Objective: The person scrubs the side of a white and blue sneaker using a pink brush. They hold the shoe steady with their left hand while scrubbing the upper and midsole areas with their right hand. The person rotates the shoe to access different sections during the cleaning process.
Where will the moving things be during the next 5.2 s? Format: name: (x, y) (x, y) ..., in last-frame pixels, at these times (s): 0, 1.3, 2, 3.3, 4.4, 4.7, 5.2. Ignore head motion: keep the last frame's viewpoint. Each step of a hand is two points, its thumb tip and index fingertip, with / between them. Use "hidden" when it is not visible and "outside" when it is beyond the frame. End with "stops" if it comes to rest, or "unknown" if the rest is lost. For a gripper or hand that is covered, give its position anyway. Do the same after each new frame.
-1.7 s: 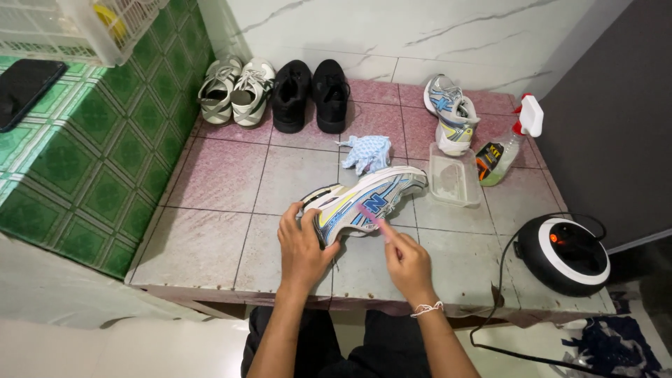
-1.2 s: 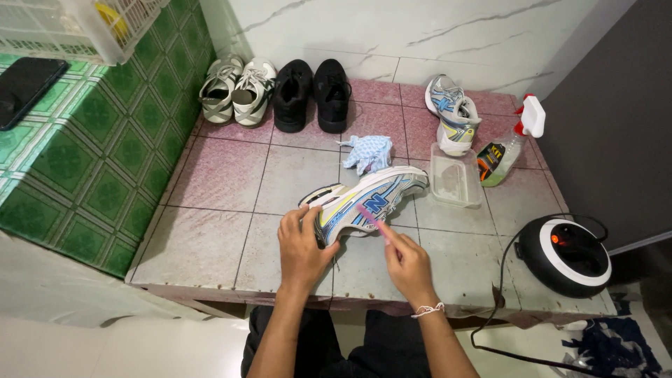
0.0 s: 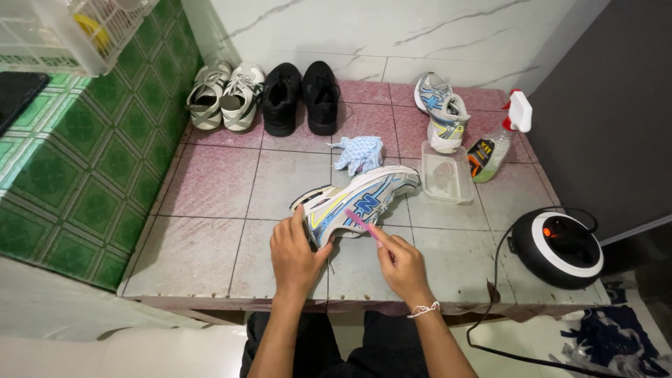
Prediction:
pink brush: (368, 227) (375, 220) (426, 201) (382, 213) (354, 237) (350, 240) (357, 235)
left hand: (328, 244)/(300, 207) (333, 242)/(295, 217) (335, 242)/(294, 210) (331, 241)/(295, 201) (345, 253)/(298, 207) (349, 258)/(301, 207) (339, 257)/(304, 208)
right hand: (381, 245)/(370, 225) (388, 241)/(378, 220) (426, 220)/(425, 205) (391, 238)/(383, 214) (372, 258)/(355, 236) (372, 257)/(353, 239) (376, 252)/(359, 232)

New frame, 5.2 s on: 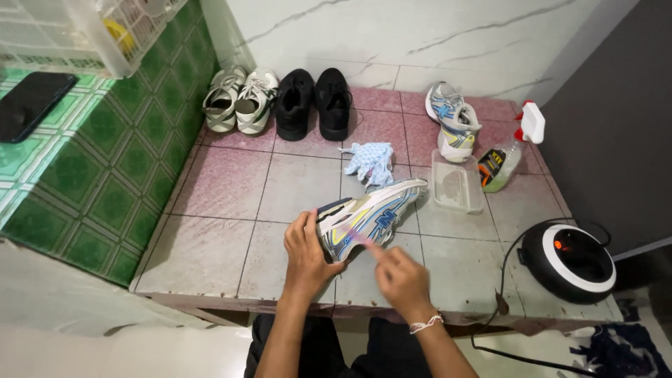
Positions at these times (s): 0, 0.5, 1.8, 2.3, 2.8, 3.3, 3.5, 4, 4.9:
white and blue sneaker: (372, 216) (367, 208) stops
pink brush: (365, 242) (364, 240) (377, 233) (387, 228) (385, 228) (471, 201) (469, 199) (398, 223) (412, 222)
left hand: (346, 263)/(314, 212) (340, 256)/(310, 212) (332, 264)/(320, 213) (329, 245)/(309, 210) (334, 249)/(308, 211) (322, 252)/(303, 209) (323, 245)/(306, 208) stops
right hand: (384, 259)/(367, 238) (383, 260)/(369, 238) (388, 254)/(381, 228) (394, 253)/(388, 226) (394, 251)/(384, 232) (469, 226)/(473, 200) (466, 227)/(472, 200) (414, 245)/(403, 221) (422, 244)/(413, 221)

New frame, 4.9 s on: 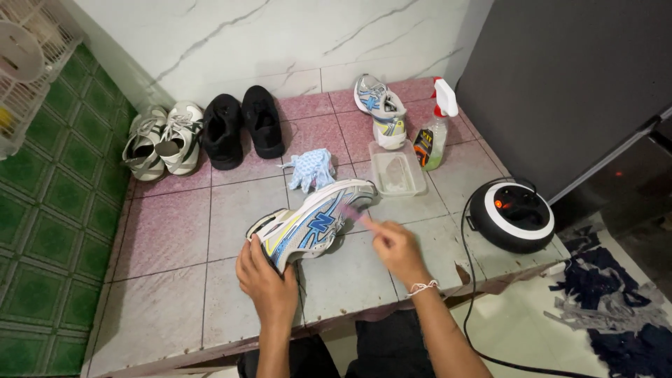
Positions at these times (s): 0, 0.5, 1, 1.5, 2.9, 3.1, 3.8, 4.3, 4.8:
pink brush: (362, 219) (354, 225) (347, 237) (346, 236) (340, 228) (341, 227) (354, 218) (355, 218) (334, 240)
right hand: (377, 238)/(362, 218) (375, 241)/(356, 223) (366, 252)/(349, 234) (363, 250)/(348, 230) (355, 246)/(341, 239) (355, 246)/(342, 231) (364, 239)/(354, 218) (365, 239)/(356, 217) (352, 255)/(332, 238)

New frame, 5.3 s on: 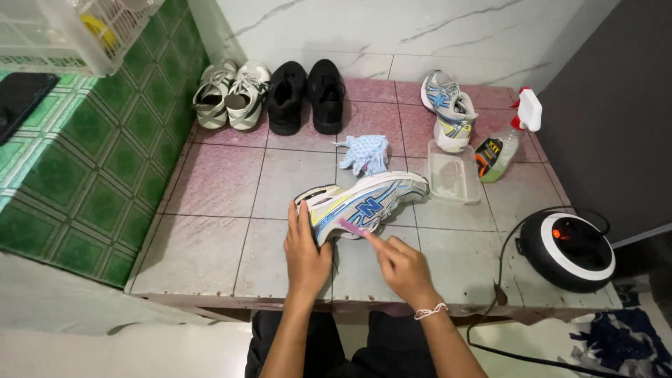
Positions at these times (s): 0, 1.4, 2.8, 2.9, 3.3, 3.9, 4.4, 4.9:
pink brush: (363, 233) (350, 241) (356, 234) (375, 218) (384, 219) (372, 228) (364, 228) (363, 230)
right hand: (380, 250)/(365, 236) (370, 257)/(351, 238) (371, 255)/(360, 231) (383, 241)/(376, 221) (392, 240)/(383, 218) (381, 246)/(370, 221) (374, 249)/(364, 233) (374, 252)/(365, 227)

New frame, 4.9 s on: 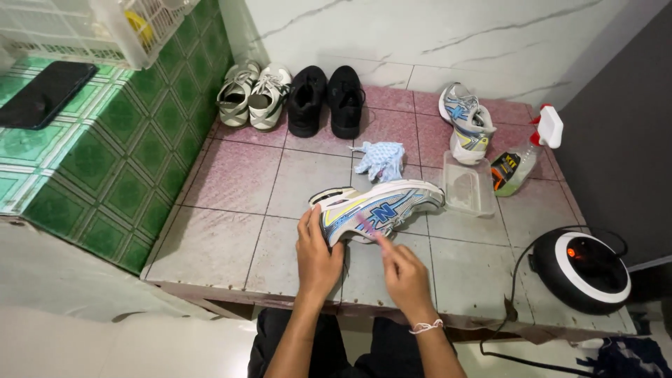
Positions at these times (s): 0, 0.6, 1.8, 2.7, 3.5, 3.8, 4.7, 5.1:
pink brush: (376, 234) (389, 228) (381, 237) (364, 244) (479, 208) (425, 217) (400, 225) (391, 239)
left hand: (334, 244)/(318, 207) (335, 245)/(318, 207) (331, 244)/(318, 206) (336, 247)/(318, 207) (323, 242)/(316, 203) (323, 235)/(314, 205) (326, 242)/(317, 210) (328, 246)/(318, 211)
right hand: (386, 257)/(379, 231) (395, 253)/(392, 227) (389, 253)/(377, 232) (378, 263)/(365, 254) (478, 236)/(479, 208) (435, 240)/(428, 214) (415, 247)/(403, 229) (407, 255)/(395, 238)

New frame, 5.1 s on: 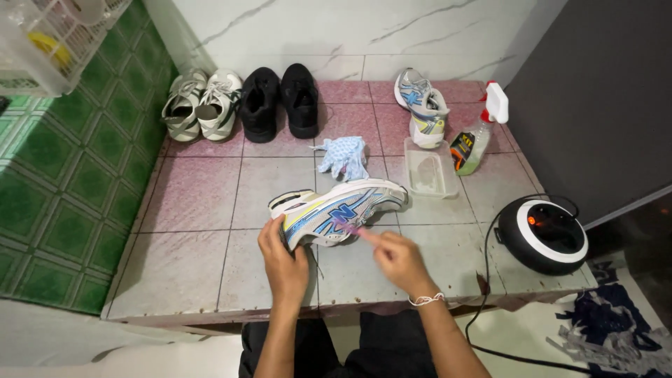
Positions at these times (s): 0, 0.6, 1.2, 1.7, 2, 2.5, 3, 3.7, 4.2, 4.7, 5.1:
pink brush: (360, 232) (360, 221) (373, 220) (388, 216) (388, 215) (383, 222) (373, 232) (375, 233) (446, 196) (412, 210) (417, 211)
right hand: (378, 246)/(363, 231) (373, 238)/(365, 233) (384, 237)/(376, 232) (394, 231)/(388, 217) (394, 232)/(390, 214) (389, 239)/(383, 222) (381, 249)/(373, 237) (382, 252)/(374, 242) (448, 220)/(449, 196) (414, 231)/(415, 204) (420, 234)/(419, 211)

